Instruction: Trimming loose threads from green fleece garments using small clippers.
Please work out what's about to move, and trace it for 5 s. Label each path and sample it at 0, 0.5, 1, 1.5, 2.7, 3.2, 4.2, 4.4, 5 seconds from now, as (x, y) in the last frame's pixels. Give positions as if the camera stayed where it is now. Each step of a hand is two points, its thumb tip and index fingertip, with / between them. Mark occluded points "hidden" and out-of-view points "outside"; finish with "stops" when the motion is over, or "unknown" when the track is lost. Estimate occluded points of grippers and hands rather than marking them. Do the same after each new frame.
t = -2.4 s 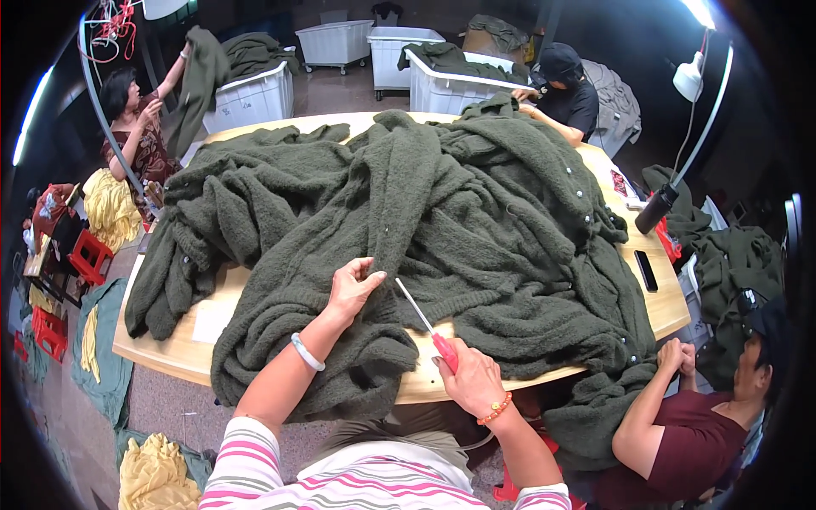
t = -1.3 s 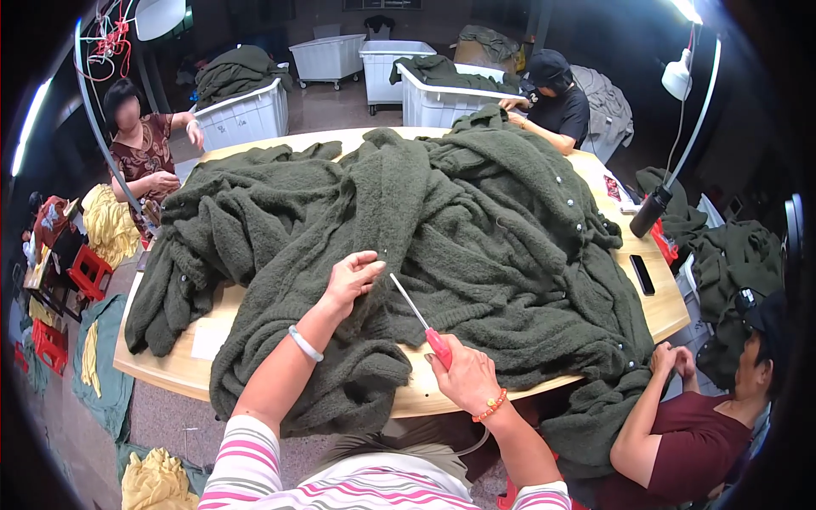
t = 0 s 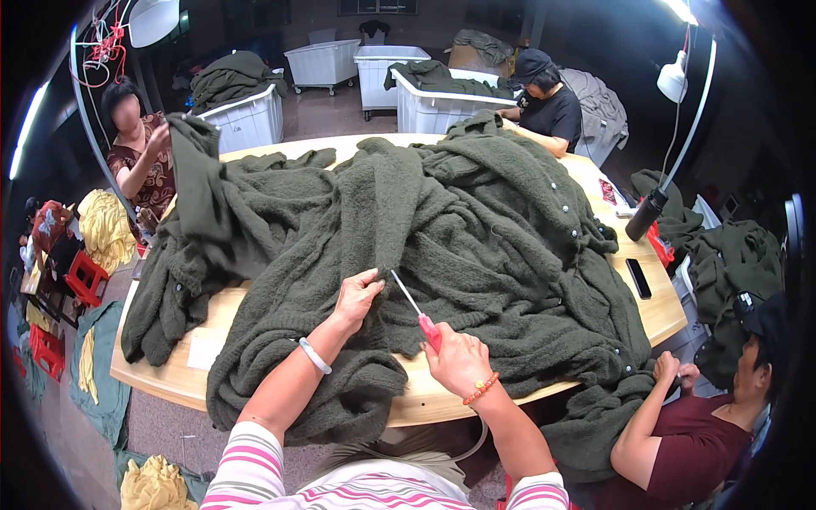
red-handled tool with long metal nozzle: hidden (420, 333) (424, 332) (433, 330) (424, 364) (441, 362) (392, 394) (375, 420) (551, 369)
dark green fleece cardigan: (325, 309) (325, 308) (328, 309) (327, 308) (326, 308) (322, 309) (302, 319) (302, 329) (523, 396)
left hand: (384, 284)/(388, 273) (383, 290)/(386, 268) (387, 292)/(385, 272) (396, 276)/(391, 272) (389, 283)/(389, 284) (357, 309)/(356, 306) (253, 362)/(239, 321) (258, 364)/(256, 339) (456, 485)/(482, 461)

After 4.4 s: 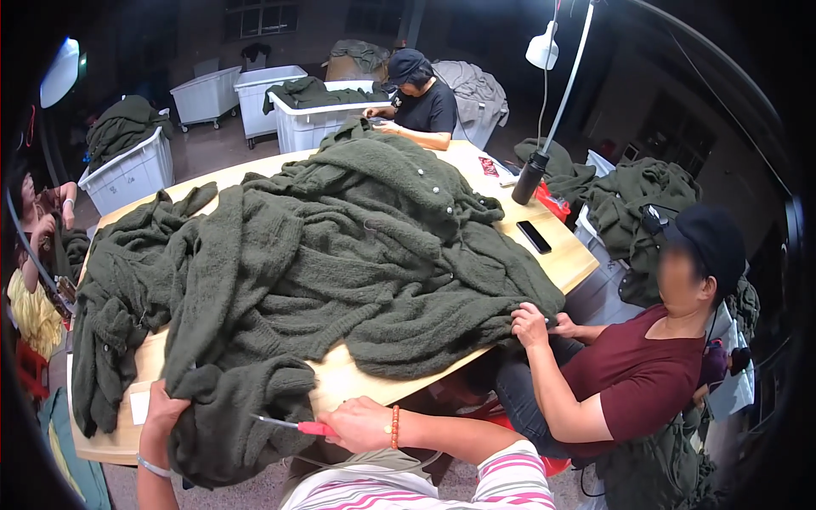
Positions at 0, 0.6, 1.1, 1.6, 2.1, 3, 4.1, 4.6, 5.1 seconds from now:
red-handled tool with long metal nozzle: (310, 427) (458, 337) (540, 271) (488, 222) (462, 256) (401, 332) (375, 315) (374, 316) (378, 337)
dark green fleece cardigan: (219, 357) (386, 351) (540, 263) (494, 255) stops
dark green fleece cardigan with silver buttons: (389, 178) (389, 178) (389, 178) (389, 178) (396, 190) (332, 255) (354, 258) (345, 262) (331, 257)
left hand: (195, 403)/(186, 380) (381, 456)/(394, 428) (408, 288)/(415, 240) (342, 286)/(337, 239) (352, 287)/(339, 238) (259, 338)/(260, 309) (332, 242)/(325, 238) (312, 252)/(312, 247) (325, 283)/(321, 274)
right hand: (331, 437)/(331, 426) (416, 369)/(403, 348) (525, 280)/(525, 285) (479, 230)/(484, 233) (469, 203)/(477, 204) (393, 340)/(401, 330) (374, 335)/(377, 308) (372, 338)/(377, 314) (376, 357)/(380, 332)

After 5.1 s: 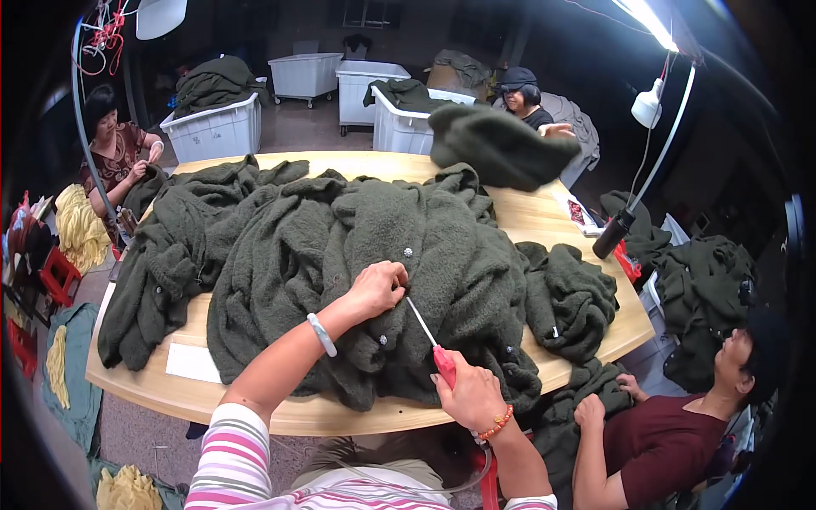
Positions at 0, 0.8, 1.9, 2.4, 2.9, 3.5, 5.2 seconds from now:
red-handled tool with long metal nozzle: (442, 360) (439, 380) (441, 407) (458, 372) (471, 365) (489, 371) (386, 423)
dark green fleece cardigan with silver buttons: (414, 268) (409, 267) (418, 274) (377, 269) (362, 277) (366, 259) (336, 289)
left hand: (402, 291)/(400, 281) (389, 329)/(383, 314) (375, 315)/(374, 309) (215, 239)/(227, 226) (318, 330)/(317, 309) (209, 259)/(201, 230) (314, 347)/(320, 341)
right hand: (436, 378)/(446, 355) (435, 400)/(441, 376) (439, 425)/(445, 404) (450, 388)/(457, 367) (460, 379)/(466, 362) (477, 382)/(481, 364) (386, 437)/(385, 413)

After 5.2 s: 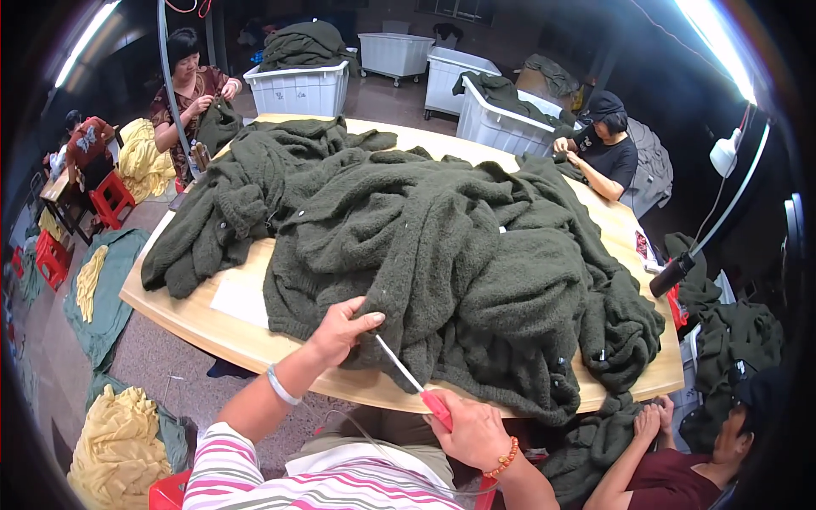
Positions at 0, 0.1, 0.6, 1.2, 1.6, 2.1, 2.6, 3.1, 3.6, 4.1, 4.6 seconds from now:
red-handled tool with long metal nozzle: (433, 404) (448, 395) (437, 379) (438, 381) (465, 366) (433, 352) (448, 354) (463, 365) (475, 337) (469, 322) (469, 321)
dark green fleece cardigan with silver buttons: (414, 261) (413, 261) (427, 254) (430, 242) (409, 252) (432, 243) (433, 241) (421, 246) (419, 242) (422, 235) (435, 235)
left hand: (381, 314)/(388, 309) (383, 301)/(392, 297) (390, 310)/(389, 312) (385, 309)/(390, 304) (398, 271)/(403, 265) (393, 279)/(390, 284) (403, 287)/(403, 290) (410, 290)/(409, 292) (424, 250)/(427, 247) (426, 251)/(425, 250) (426, 254)/(410, 259)
right hand: (430, 418)/(436, 394) (439, 409)/(445, 385) (440, 399)/(447, 381) (438, 395)/(443, 372) (457, 383)/(463, 358) (434, 371)/(446, 351) (445, 372)/(456, 348) (458, 384)/(463, 360) (465, 355)/(477, 334) (458, 339)/(472, 323) (459, 339)/(476, 325)

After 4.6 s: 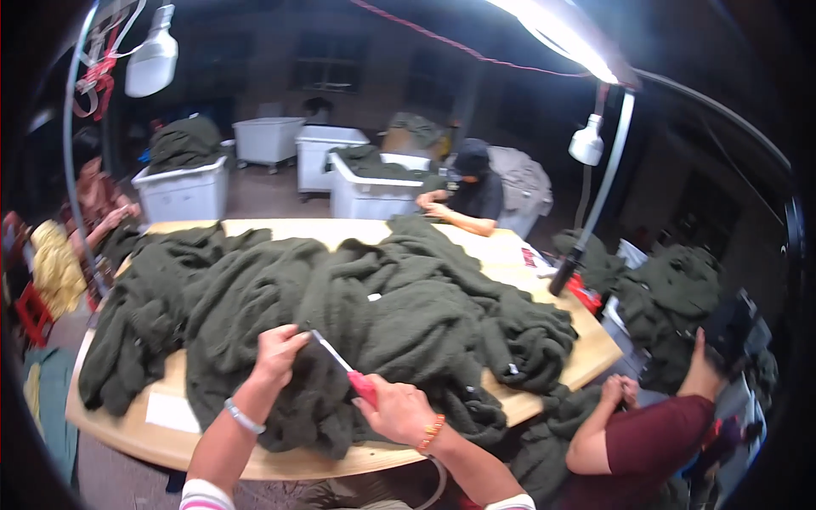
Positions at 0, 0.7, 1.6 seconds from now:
red-handled tool with long metal nozzle: (360, 384) (380, 393) (377, 397)
left hand: (308, 337)/(295, 345) (313, 341)/(297, 349) (318, 346)/(309, 355)
right hand: (356, 401)/(367, 386) (376, 408)/(384, 390) (371, 418)/(376, 396)

